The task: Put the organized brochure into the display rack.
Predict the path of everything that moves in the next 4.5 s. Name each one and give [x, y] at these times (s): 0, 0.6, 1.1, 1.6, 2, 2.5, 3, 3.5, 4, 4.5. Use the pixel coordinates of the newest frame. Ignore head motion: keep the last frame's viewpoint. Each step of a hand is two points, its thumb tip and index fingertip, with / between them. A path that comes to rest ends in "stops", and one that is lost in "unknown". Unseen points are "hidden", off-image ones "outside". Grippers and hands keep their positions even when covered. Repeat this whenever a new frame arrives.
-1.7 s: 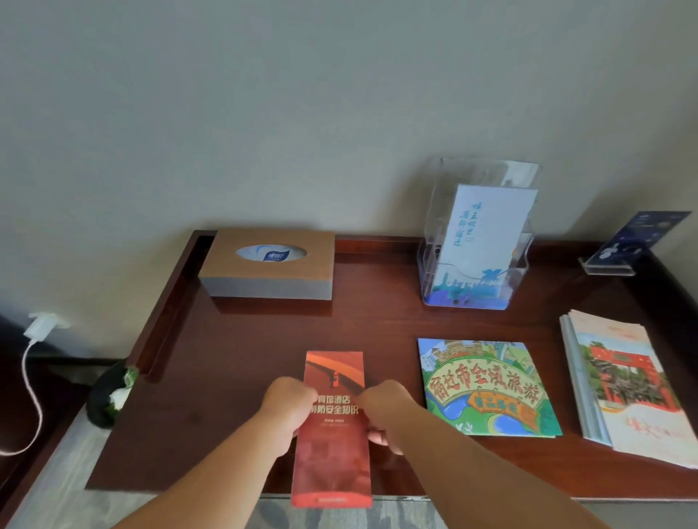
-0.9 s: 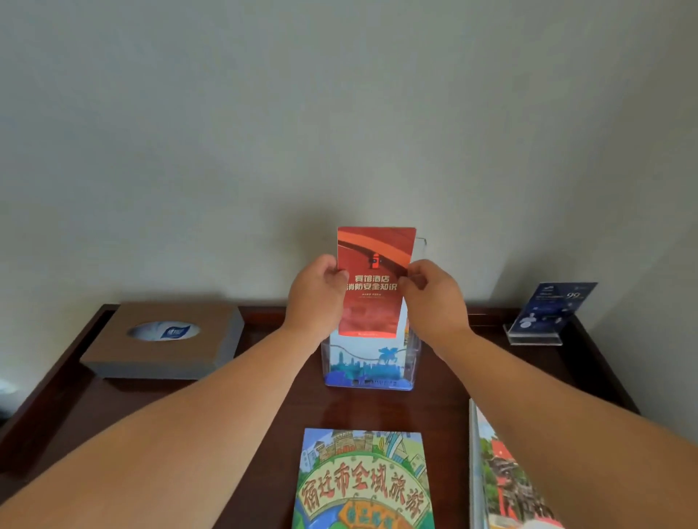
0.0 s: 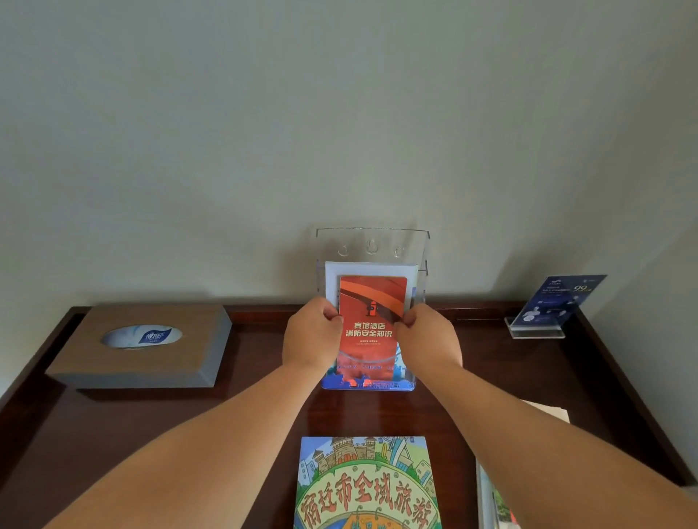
red fire safety brochure: [370, 327] [369, 284] stops
green illustrated tourist map: [368, 489] [368, 489] [362, 483] [361, 356] [358, 293] [374, 285] [370, 322] [370, 338] stops
stack of peach booklets with red monument photo: [504, 496] [504, 496] [504, 496] [504, 496] [504, 496] [504, 496] [504, 496] [504, 496] [504, 496] [557, 510]
left hand: [334, 314]/[336, 321] [309, 414]/[304, 412] [320, 426]/[318, 418] [319, 335]/[328, 317] [318, 269]/[328, 256] [330, 260]/[331, 259] [326, 290]/[319, 290] [330, 305]/[320, 311] [459, 373]/[444, 358] [507, 479]/[507, 493]
right hand: [401, 319]/[403, 327] [413, 413]/[426, 409] [396, 457]/[420, 452] [386, 321]/[394, 321] [425, 270]/[425, 268] [426, 268]/[424, 271] [420, 298]/[424, 302] [417, 314]/[420, 313] [506, 373]/[517, 373] [549, 499]/[576, 503]

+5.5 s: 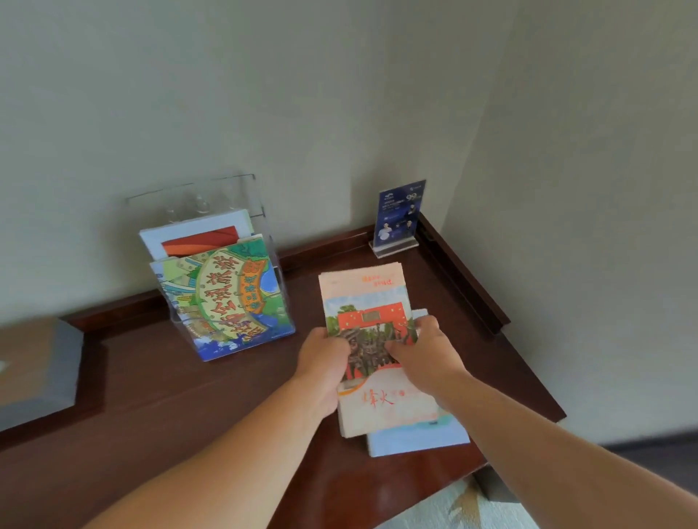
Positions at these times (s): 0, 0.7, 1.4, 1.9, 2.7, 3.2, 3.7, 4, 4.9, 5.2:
stack of peach booklets with red monument photo: [376, 348] [226, 349] [74, 94] [117, 96] [181, 186] [192, 196] stops
pale blue book with watercolor cover: [420, 434] [420, 434] [420, 434] [420, 434] [420, 434] [420, 434] [420, 434] [420, 434] [420, 434] [407, 382]
left hand: [344, 352]/[352, 336] [216, 353]/[216, 317] [98, 116]/[106, 97] [111, 116]/[111, 88] [156, 207]/[168, 196] [159, 215]/[170, 197] [156, 215]/[168, 209] [154, 213]/[166, 205] [289, 239]/[301, 219] [355, 345]/[352, 329]
right hand: [390, 338]/[407, 330] [282, 339]/[279, 326] [213, 104]/[201, 93] [202, 102]/[195, 95] [234, 185]/[233, 175] [244, 192]/[243, 189] [245, 195]/[245, 195] [245, 194]/[244, 195] [350, 239]/[351, 235] [420, 332]/[429, 320]

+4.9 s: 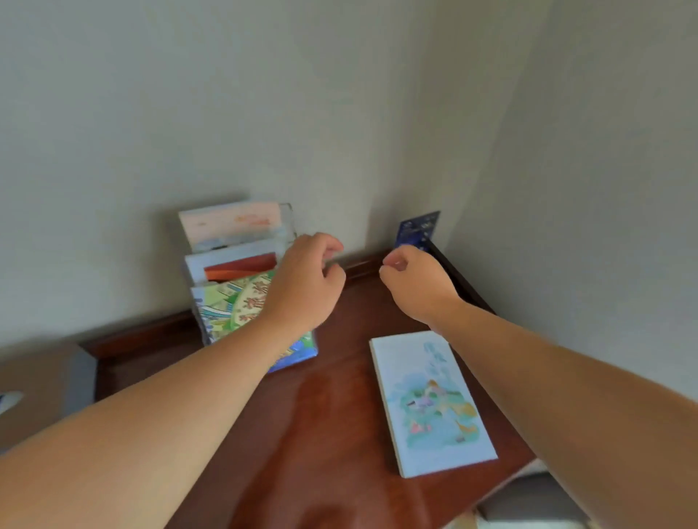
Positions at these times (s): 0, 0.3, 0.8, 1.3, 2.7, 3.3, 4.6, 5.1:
pale blue book with watercolor cover: [430, 401] [440, 403] [441, 401] [430, 378] [248, 112] [194, 93] [218, 179] [218, 183]
left hand: [329, 266]/[340, 247] [383, 367]/[376, 351] [390, 396]/[395, 401] [374, 388]/[386, 383] [201, 129]/[201, 103] [155, 113]/[154, 85] [163, 211]/[184, 209] [167, 205]/[181, 215]
right hand: [383, 266]/[382, 262] [443, 353]/[448, 341] [436, 388]/[449, 387] [444, 371]/[446, 359] [304, 113]/[307, 102] [250, 99]/[252, 90] [266, 188]/[264, 187] [267, 187]/[267, 190]

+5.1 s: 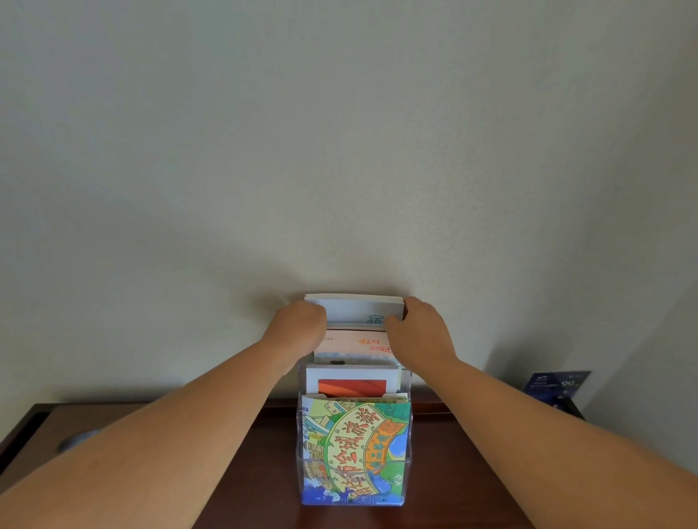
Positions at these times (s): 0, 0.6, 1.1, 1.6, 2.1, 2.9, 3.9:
left hand: [307, 313]/[316, 327] [312, 313]/[313, 331] [306, 315]/[311, 332] [307, 318]/[315, 338] [309, 337]/[319, 360] [295, 416]/[316, 439] [292, 416]/[311, 443]
right hand: [395, 313]/[393, 313] [397, 312]/[397, 308] [401, 316]/[393, 312] [404, 313]/[394, 328] [397, 343]/[386, 360] [414, 412]/[392, 440] [406, 403]/[390, 433]

